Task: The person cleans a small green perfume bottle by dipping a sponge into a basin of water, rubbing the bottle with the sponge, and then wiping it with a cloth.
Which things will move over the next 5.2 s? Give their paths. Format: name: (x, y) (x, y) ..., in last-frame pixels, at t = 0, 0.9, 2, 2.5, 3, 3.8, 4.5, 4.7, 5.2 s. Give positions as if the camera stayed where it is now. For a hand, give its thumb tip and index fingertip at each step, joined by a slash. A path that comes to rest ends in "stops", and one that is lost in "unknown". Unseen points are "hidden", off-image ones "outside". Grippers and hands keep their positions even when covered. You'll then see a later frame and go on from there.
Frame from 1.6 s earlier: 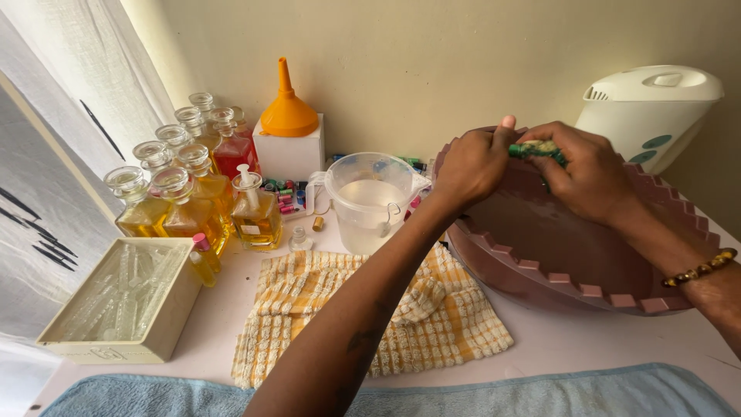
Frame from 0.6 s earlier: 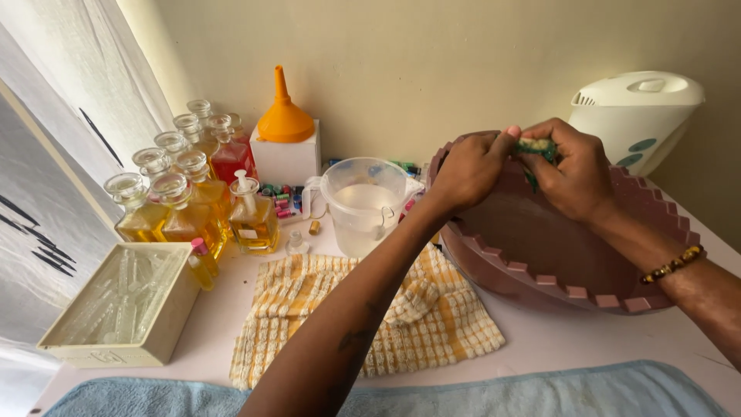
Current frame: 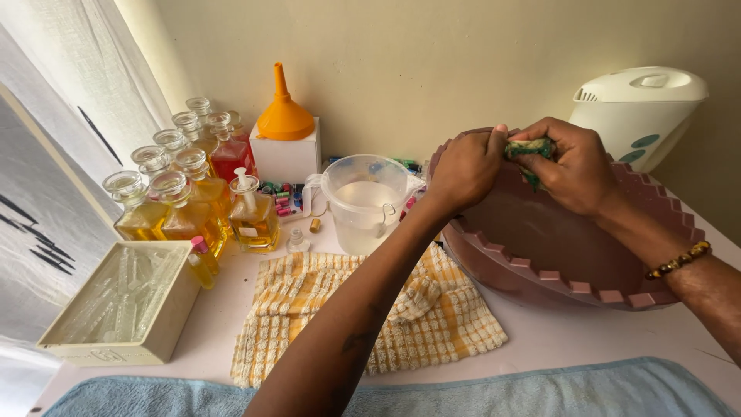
yellow and green sponge: (531, 152) (523, 197) (511, 157) (512, 161) (514, 172) (522, 171) (528, 231) (512, 234) (523, 167)
small green perfume bottle: (513, 148) (498, 147) hidden hidden hidden hidden hidden (495, 152) hidden
left hand: (501, 126)/(492, 166) (494, 143)/(505, 137) (499, 138)/(497, 141) (503, 144)/(494, 136) (504, 139)/(499, 151) (508, 149)/(505, 143) (506, 149)/(503, 150) (500, 161)/(511, 136) (495, 146)/(485, 150)
right hand: (516, 154)/(515, 143) (528, 192)/(520, 177) (513, 145)/(508, 136) (514, 150)/(516, 139) (506, 160)/(514, 148) (520, 147)/(519, 150) (509, 216)/(496, 212) (520, 258)/(478, 215) (529, 151)/(529, 163)

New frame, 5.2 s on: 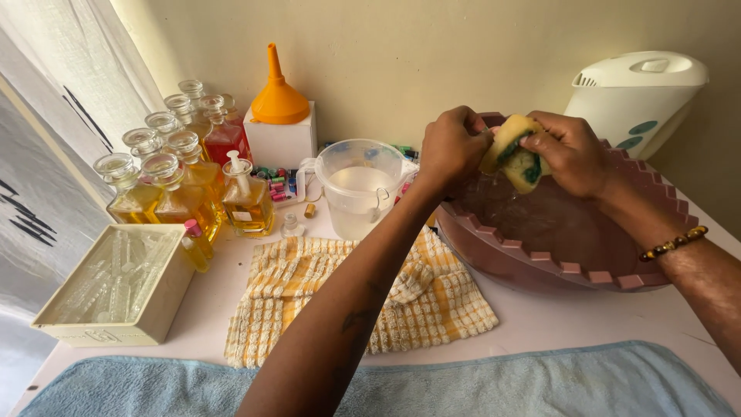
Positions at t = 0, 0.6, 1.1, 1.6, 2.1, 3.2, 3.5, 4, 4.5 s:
yellow and green sponge: (515, 152) (497, 141) (519, 148) (518, 148) (515, 145) (488, 191) (485, 191) (477, 193) (477, 193)
left hand: (490, 132)/(480, 136) (482, 133)/(488, 126) (504, 153)/(504, 139) (503, 144)/(508, 134) (501, 143)/(504, 133) (500, 150)/(492, 152) (501, 152)/(493, 156) (472, 138)/(455, 154) (387, 239)/(376, 240)
right hand: (524, 138)/(524, 150) (496, 134)/(492, 117) (514, 116)/(508, 151) (507, 115)/(515, 162) (510, 117)/(506, 157) (501, 237)/(494, 230) (500, 209)/(498, 201) (576, 116)/(559, 114) (545, 121)/(547, 119)

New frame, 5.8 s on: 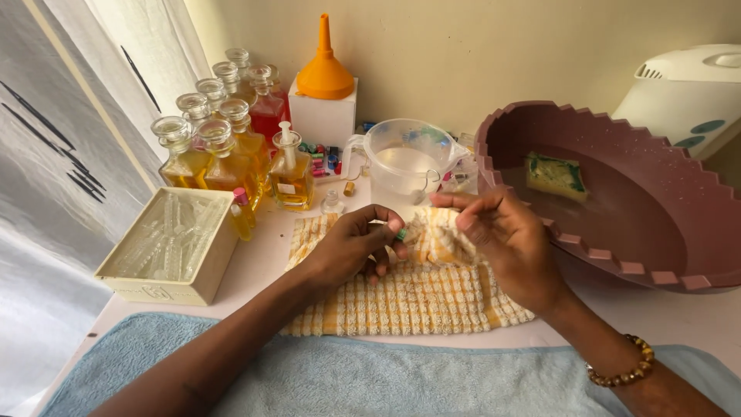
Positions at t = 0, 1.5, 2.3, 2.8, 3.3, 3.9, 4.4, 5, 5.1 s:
left hand: (399, 224)/(404, 226) (408, 242)/(411, 233) (405, 233)/(409, 248) (403, 244)/(402, 233) (410, 234)/(399, 265) (408, 237)/(403, 244) (407, 235)/(394, 255) (400, 218)/(386, 258) (404, 216)/(389, 258)
right hand: (458, 223)/(458, 224) (412, 234)/(409, 221) (411, 240)/(410, 239) (422, 239)/(414, 229) (414, 244)/(428, 256) (416, 245)/(406, 225) (411, 247)/(405, 247) (407, 246)/(405, 240) (411, 244)/(405, 239)

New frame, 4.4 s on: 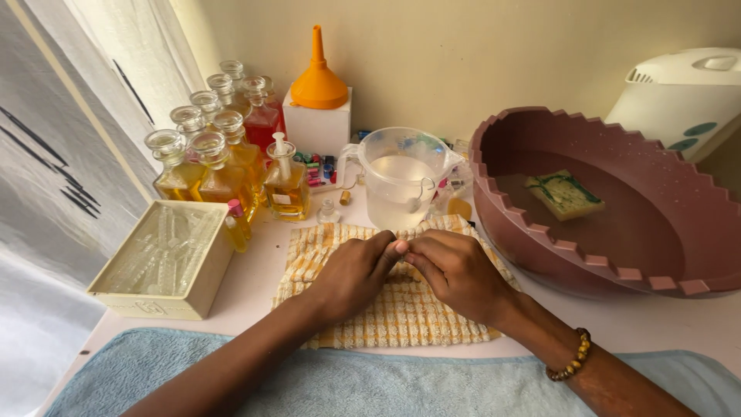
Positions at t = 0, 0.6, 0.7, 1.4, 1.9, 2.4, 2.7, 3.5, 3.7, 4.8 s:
left hand: (403, 242)/(391, 263) (396, 226)/(383, 266) (400, 224)/(386, 267) (403, 247)/(401, 248) (405, 231)/(388, 281) (412, 231)/(406, 272) (393, 252)/(399, 233) (402, 224)/(384, 267) (395, 218)/(381, 270) (400, 228)/(384, 278)
right hand: (407, 254)/(402, 254) (403, 254)/(401, 248) (408, 252)/(401, 247) (415, 242)/(414, 245) (406, 251)/(414, 263) (410, 245)/(398, 246) (413, 240)/(403, 247) (412, 244)/(395, 232) (409, 250)/(396, 224) (410, 252)/(412, 263)

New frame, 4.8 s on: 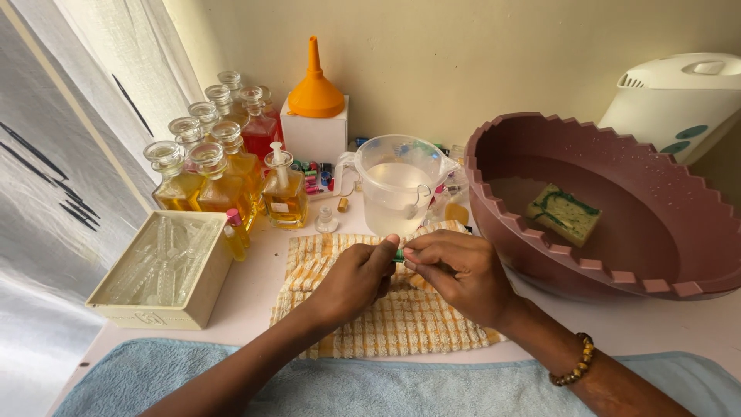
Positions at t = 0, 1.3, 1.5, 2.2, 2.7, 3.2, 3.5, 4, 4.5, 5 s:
small green perfume bottle: (399, 255) (407, 236) (399, 251) (403, 257) (392, 244) (394, 245) (399, 253) (401, 250) (403, 234) (395, 251)
left hand: (398, 234)/(382, 284) (395, 254)/(401, 222) (390, 248)/(403, 235) (404, 236)/(393, 281) (402, 240)/(405, 250) (397, 251)/(395, 242) (400, 243)/(385, 266) (402, 234)/(387, 283) (400, 277)/(392, 243) (390, 254)/(393, 245)
right hand: (408, 257)/(410, 269) (421, 242)/(420, 238) (411, 253)/(413, 255) (411, 255)/(414, 269) (419, 247)/(421, 233) (409, 248)/(398, 253) (407, 255)/(399, 254) (411, 248)/(402, 245) (421, 237)/(411, 234) (412, 251)/(402, 246)

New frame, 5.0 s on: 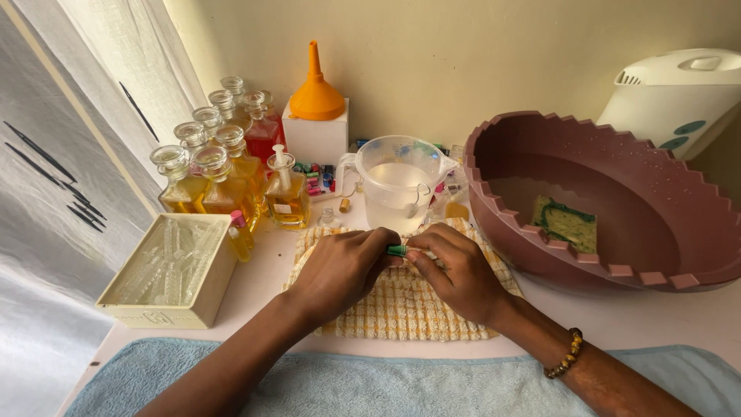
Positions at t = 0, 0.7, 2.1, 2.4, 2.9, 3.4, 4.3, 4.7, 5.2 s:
small green perfume bottle: (396, 250) (404, 260) (406, 255) (405, 253) (399, 243) (378, 240) (378, 249) hidden hidden
left hand: (391, 253)/(394, 244) (402, 241)/(388, 291) (403, 260)/(401, 257) (399, 253)/(406, 249) (400, 250)/(403, 237) (382, 245)/(382, 248) (387, 255)/(380, 247) (388, 265)/(373, 269) (401, 265)/(400, 259)
right hand: (413, 249)/(402, 245) (404, 262)/(408, 258) (415, 253)/(409, 260) (420, 243)/(420, 267) (408, 261)/(412, 250) (442, 227)/(421, 216) (443, 258)/(409, 242) (419, 261)/(395, 248) (421, 256)/(404, 253)

